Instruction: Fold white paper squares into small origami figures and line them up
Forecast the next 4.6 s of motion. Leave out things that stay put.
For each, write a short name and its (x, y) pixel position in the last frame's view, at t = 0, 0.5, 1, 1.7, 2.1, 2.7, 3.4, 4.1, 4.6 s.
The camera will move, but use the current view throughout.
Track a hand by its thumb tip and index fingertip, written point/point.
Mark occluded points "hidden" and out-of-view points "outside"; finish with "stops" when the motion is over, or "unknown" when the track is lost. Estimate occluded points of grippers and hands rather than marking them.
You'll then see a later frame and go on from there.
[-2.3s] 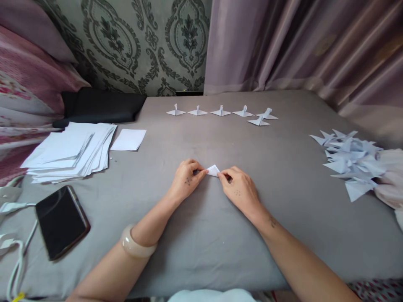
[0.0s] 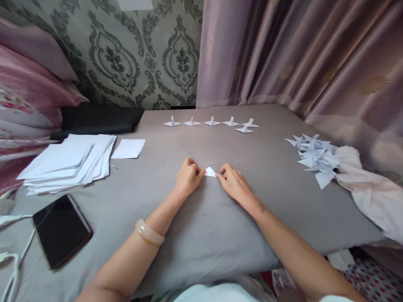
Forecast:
white origami paper square: (210, 172) (208, 172) (205, 173) (203, 175) (206, 174) (207, 176) (208, 163) (212, 164) (215, 167)
left hand: (203, 171)/(200, 174) (203, 174)/(200, 179) (200, 176)/(196, 176) (199, 178)/(197, 176) (199, 178)/(200, 175) (203, 176)/(203, 174) (205, 159)/(203, 160) (208, 164)/(203, 158) (209, 165)/(208, 163)
right hand: (218, 175)/(219, 173) (215, 168)/(211, 166) (204, 176)/(209, 168) (204, 174)/(208, 169) (210, 175)/(208, 172) (214, 178)/(211, 179) (217, 170)/(210, 172) (217, 164)/(214, 168) (217, 166)/(219, 172)

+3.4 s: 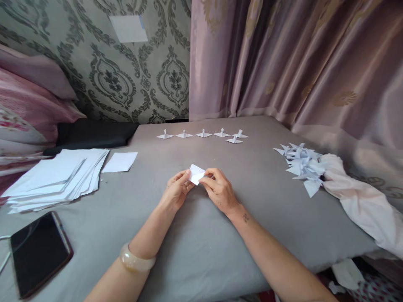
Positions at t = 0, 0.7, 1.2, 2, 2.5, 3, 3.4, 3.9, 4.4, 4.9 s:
white origami paper square: (196, 174) (200, 176) (202, 178) (205, 175) (208, 178) (203, 182) (198, 180) (193, 179) stops
left hand: (193, 171)/(191, 172) (196, 176)/(191, 170) (196, 177)/(195, 175) (199, 182)/(198, 180) (201, 180)/(201, 174) (207, 182)/(208, 177) (200, 181)/(202, 178) (194, 178)/(191, 174) (178, 181)/(173, 169) (184, 195)/(196, 189)
right hand: (204, 182)/(198, 184) (204, 176)/(203, 179) (204, 177)/(207, 183) (208, 176)/(204, 177) (205, 176)/(207, 181) (203, 176)/(217, 189) (205, 177)/(214, 190) (206, 176)/(206, 164) (208, 189)/(197, 187) (206, 189)/(199, 187)

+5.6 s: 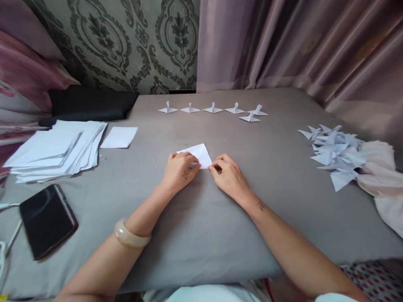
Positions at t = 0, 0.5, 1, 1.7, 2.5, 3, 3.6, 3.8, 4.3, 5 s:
left hand: (198, 164)/(198, 166) (198, 163)/(198, 164) (198, 164)/(199, 164) (196, 169)/(187, 168) (197, 164)/(197, 162) (198, 168)/(203, 170) (197, 170)/(206, 169) (195, 169)/(205, 170) (192, 174)/(199, 174) (193, 168)/(197, 164)
right hand: (212, 166)/(210, 170) (212, 166)/(212, 169) (217, 167)/(219, 167) (210, 174)/(199, 170) (212, 176)/(198, 170) (219, 172)/(211, 172) (222, 176)/(207, 166) (220, 177)/(206, 168) (221, 172)/(214, 169) (212, 167)/(205, 167)

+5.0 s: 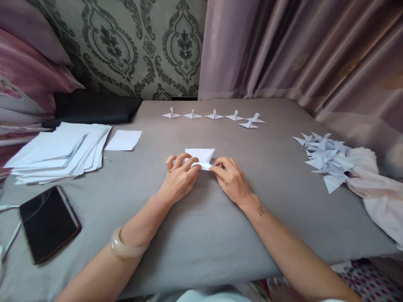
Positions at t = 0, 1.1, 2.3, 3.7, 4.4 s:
white origami paper square: (200, 159) (204, 160) (206, 158) (209, 159) (209, 160)
left hand: (198, 171)/(201, 167) (205, 166)/(204, 167) (195, 163)/(203, 164) (198, 175)/(210, 173) (199, 175)/(218, 174)
right hand: (216, 170)/(209, 170) (220, 172)/(218, 171) (218, 179)/(204, 172) (232, 180)/(220, 180) (224, 168)/(219, 164)

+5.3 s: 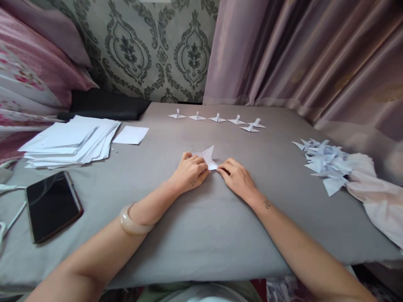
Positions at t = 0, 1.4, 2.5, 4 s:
left hand: (209, 170)/(206, 172) (197, 165)/(198, 167) (203, 168)/(209, 170) (204, 169)/(211, 169)
right hand: (219, 169)/(217, 171) (222, 173)/(209, 169) (224, 175)/(211, 171) (219, 167)/(220, 164)

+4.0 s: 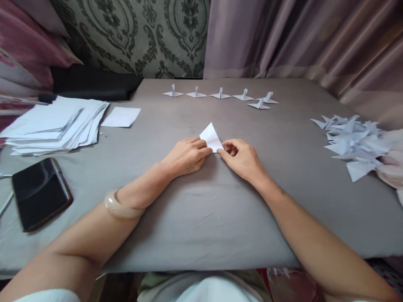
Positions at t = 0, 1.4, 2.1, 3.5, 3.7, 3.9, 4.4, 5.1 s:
left hand: (204, 153)/(211, 153) (202, 147)/(206, 149) (212, 150)/(208, 155) (199, 151)/(204, 150) (199, 145)/(211, 146) (204, 144)/(210, 128) (206, 152)/(209, 153) (204, 154)/(203, 156)
right hand: (221, 151)/(222, 147) (221, 143)/(216, 145) (223, 153)/(221, 157) (227, 161)/(214, 159) (224, 161)/(216, 160) (222, 163)/(214, 157) (222, 166)/(212, 158) (227, 159)/(215, 156)

